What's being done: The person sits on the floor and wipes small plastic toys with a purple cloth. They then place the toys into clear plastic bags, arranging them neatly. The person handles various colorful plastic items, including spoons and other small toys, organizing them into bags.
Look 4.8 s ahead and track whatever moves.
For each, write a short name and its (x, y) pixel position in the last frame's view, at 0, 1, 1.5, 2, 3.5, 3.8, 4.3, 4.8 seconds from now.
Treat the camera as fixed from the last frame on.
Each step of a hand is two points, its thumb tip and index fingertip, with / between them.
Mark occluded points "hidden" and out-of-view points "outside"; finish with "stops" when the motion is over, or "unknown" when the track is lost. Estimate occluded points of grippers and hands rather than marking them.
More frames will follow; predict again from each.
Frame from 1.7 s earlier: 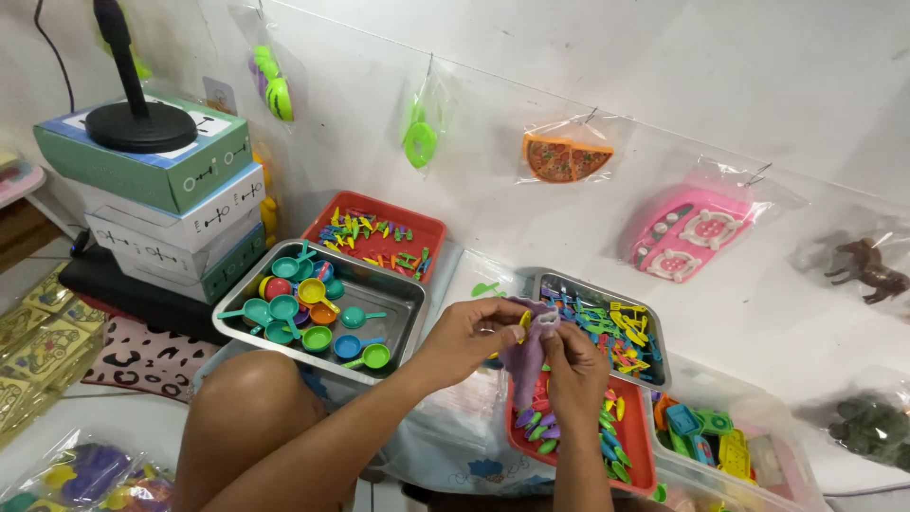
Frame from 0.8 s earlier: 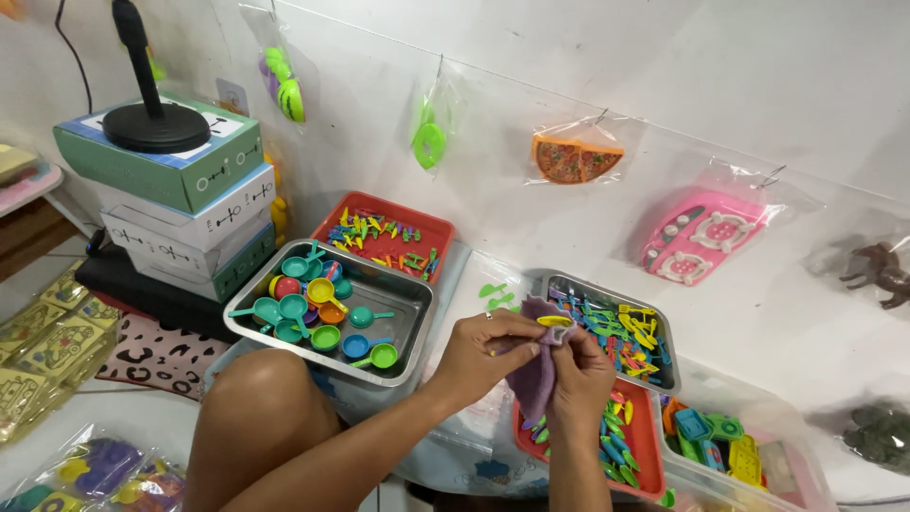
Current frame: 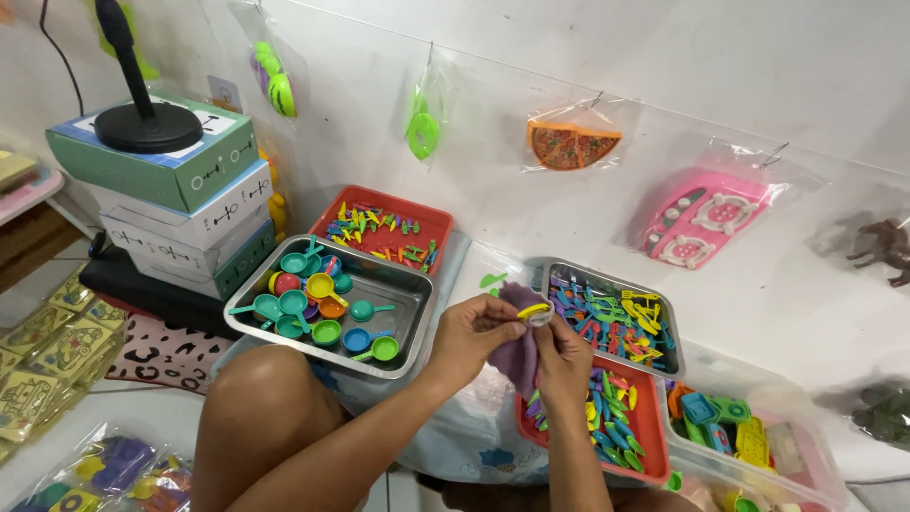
purple cloth: (518, 341) (656, 351) (647, 341) (605, 349) hidden (540, 335) (509, 343) (512, 365)
pair of yellow toy corn pieces: (533, 310) (490, 310) (488, 302) stops
pair of red toy vegetables: hidden hidden hidden hidden (441, 237) (495, 299) hidden hidden
left hand: (525, 328)/(520, 314) (470, 306)/(481, 303) (382, 236)/(407, 233) (392, 240)/(396, 238) (439, 248)/(448, 228) (491, 303)/(500, 294) (497, 333)/(509, 315) (503, 350)/(503, 341)
right hand: (536, 318)/(528, 311) (694, 335)/(681, 314) (678, 337)/(673, 309) (642, 330)/(625, 320) unknown

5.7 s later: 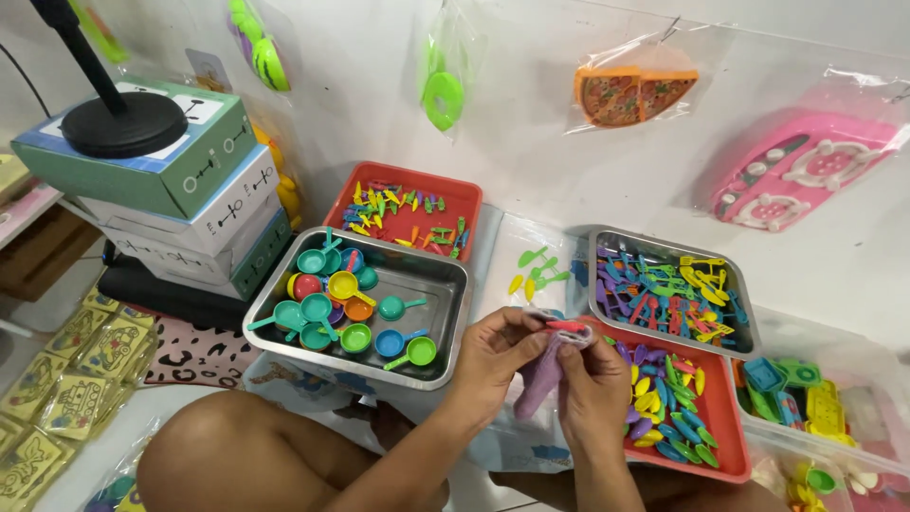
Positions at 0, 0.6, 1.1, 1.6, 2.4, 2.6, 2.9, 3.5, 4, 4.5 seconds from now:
purple cloth: (547, 370) (563, 376) (640, 344) (663, 345) (644, 346) (637, 344) (624, 348) (542, 368) (546, 375) (557, 365)
pair of red toy vegetables: (566, 326) (576, 335) (538, 291) (521, 293) (516, 299) stops
yellow toy pan: (343, 286) (343, 286) (343, 286) (343, 286) (374, 274) (383, 271) (396, 266) (528, 337) (528, 355) (569, 351)
left hand: (548, 341)/(540, 331) (561, 351)/(557, 349) (537, 308)/(533, 301) (513, 283)/(510, 270) (351, 280)/(342, 278) (339, 274)/(340, 279) (398, 263)/(394, 260) (534, 351)/(532, 341) (547, 369)/(539, 366) (546, 373)/(551, 363)
right hand: (564, 346)/(563, 325) (575, 351)/(572, 331) (704, 341)/(678, 315) (700, 343)/(704, 315) (715, 337)/(680, 306) (702, 326)/(674, 305) (678, 326)/(662, 309) (544, 357)/(543, 329) (558, 362)/(552, 345) (584, 348)/(574, 340)

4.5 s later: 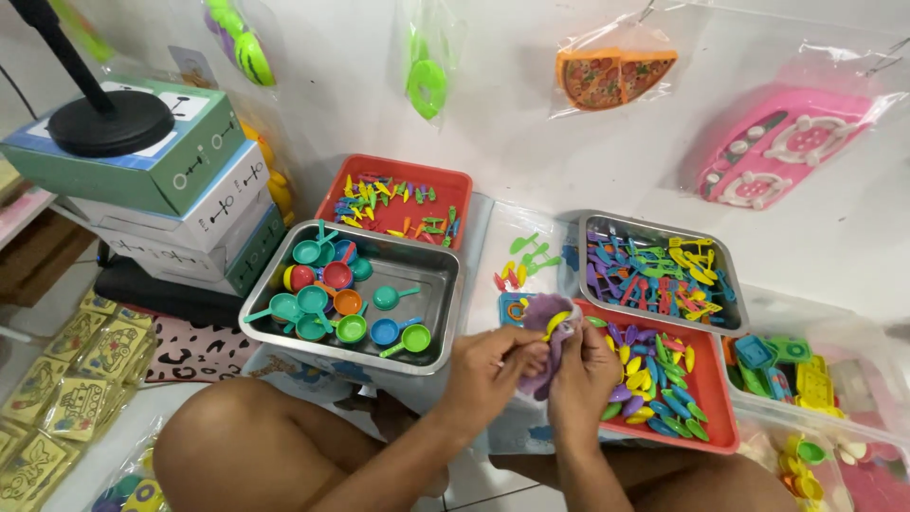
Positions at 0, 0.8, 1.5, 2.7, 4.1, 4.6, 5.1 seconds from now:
purple cloth: (547, 341) (531, 357) (572, 333) (566, 323) (576, 224) stops
yellow toy pan: (556, 324) (558, 317) (560, 311) (515, 245) stops
yellow toy pot: (518, 309) (518, 309) hidden hidden (539, 296) (511, 271) (513, 269)
blue toy stove: (515, 309) (515, 309) (515, 309) (515, 309) (529, 302) (505, 277) (511, 290)
left hand: (534, 346)/(540, 337) (499, 361)/(502, 368) (549, 321)/(554, 319) (489, 312)/(488, 278) (488, 339)/(495, 336) (484, 349)/(494, 339) (484, 320)/(498, 312)
right hand: (573, 323)/(563, 316) (549, 355)/(533, 340) (584, 319)/(585, 307) (592, 297)/(588, 288) (544, 331)/(544, 306) (518, 312)/(519, 280) (518, 332)/(518, 326)

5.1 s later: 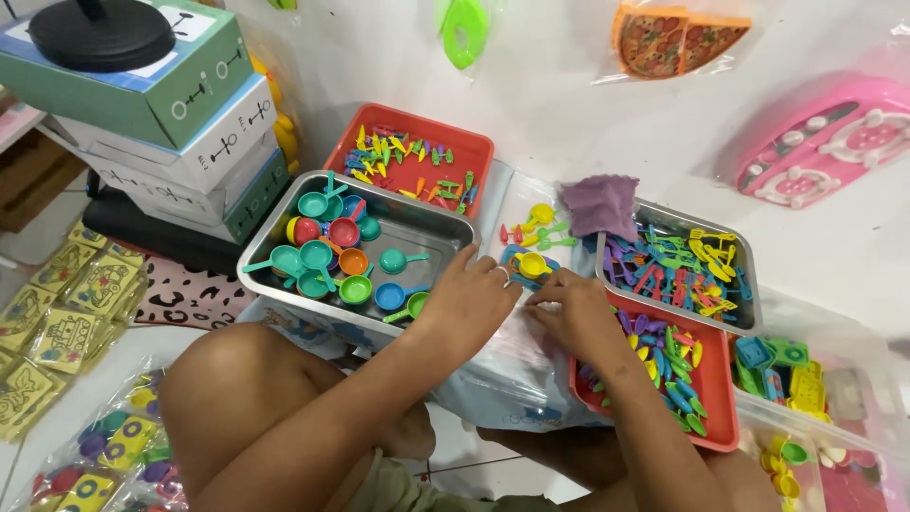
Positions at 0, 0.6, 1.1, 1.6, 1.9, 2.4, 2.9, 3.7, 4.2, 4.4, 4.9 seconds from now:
blue toy stove: (528, 267) (528, 267) (528, 267) (528, 267) (528, 267) (528, 267) (528, 267) (531, 265) (549, 274) (595, 247) (641, 279)
clear plastic bag: hidden (524, 314) (541, 318) (553, 268) (544, 317) (508, 388) (582, 259) (487, 266) (496, 252) (507, 268) (538, 335)
left hand: (497, 298)/(512, 291) (499, 290)/(528, 275) (510, 307)/(508, 306) (530, 257)/(541, 244) (535, 268)/(542, 256) (545, 279)/(545, 269) (567, 357)/(588, 283) (490, 243)/(497, 246) (493, 243)/(499, 248) (505, 248)/(507, 257) (542, 297)/(546, 296)
right hand: (529, 313)/(530, 307) (552, 303)/(550, 295) (536, 289)/(538, 279) (561, 273)/(545, 283) (590, 330)/(572, 271) (582, 296)/(619, 249) (556, 350)/(582, 264) (533, 289)/(553, 263) (531, 294)/(564, 269) (559, 276)/(576, 259) (641, 295)/(664, 275)

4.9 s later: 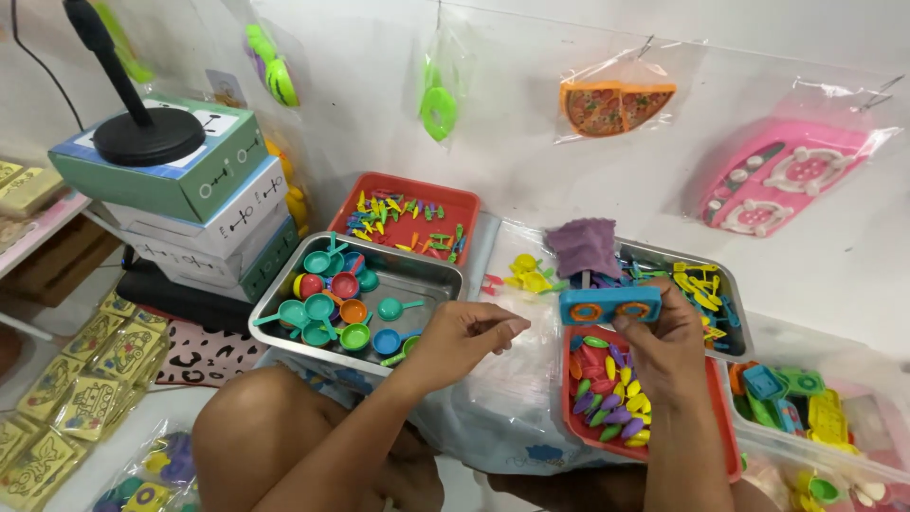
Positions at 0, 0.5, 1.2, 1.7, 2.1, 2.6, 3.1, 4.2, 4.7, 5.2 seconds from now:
blue toy stove: (610, 306) (583, 314) (559, 313) (553, 317) (570, 323) (564, 315) (566, 305) (552, 317) (546, 324) (544, 324)
left hand: (519, 327)/(524, 327) (529, 346)/(531, 334) (529, 353)/(529, 339) (528, 346)/(522, 351) (527, 343)/(529, 343) (519, 326)/(530, 335) (525, 355)/(526, 327) (523, 343)/(527, 322) stops
right hand: (617, 322)/(635, 301) (590, 332)/(622, 293) (569, 327)/(590, 289) (573, 320)/(578, 297) (591, 319)/(596, 300) (582, 321)/(594, 300) (584, 308)/(592, 292) (569, 313)/(578, 291) (561, 318)/(568, 299) (562, 323)/(569, 299)

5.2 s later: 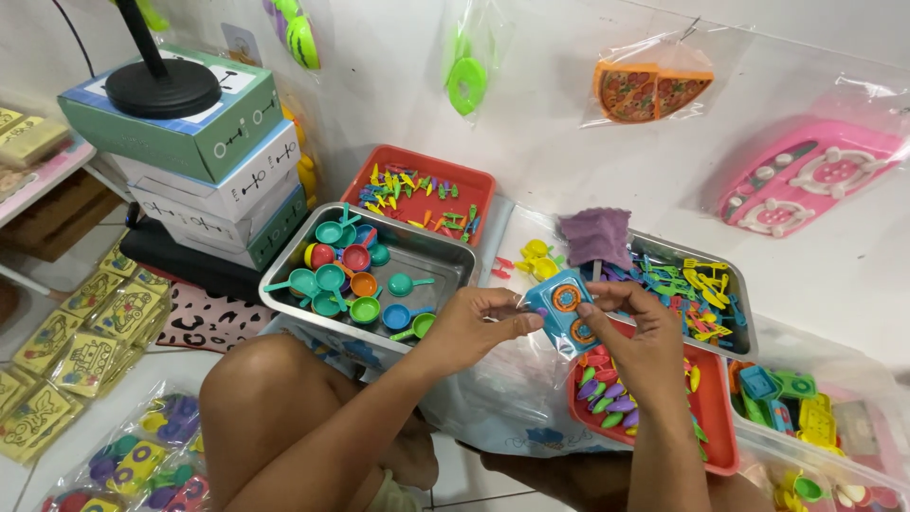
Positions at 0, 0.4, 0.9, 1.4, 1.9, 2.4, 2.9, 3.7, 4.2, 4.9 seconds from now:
left hand: (544, 323)/(542, 313) (548, 336)/(553, 317) (545, 331)/(558, 317) (539, 339)/(558, 319) (542, 320)/(558, 316) (539, 325)/(551, 303) (543, 338)/(549, 299) (537, 322)/(542, 288) (540, 322)/(538, 298) (543, 321)/(540, 299)

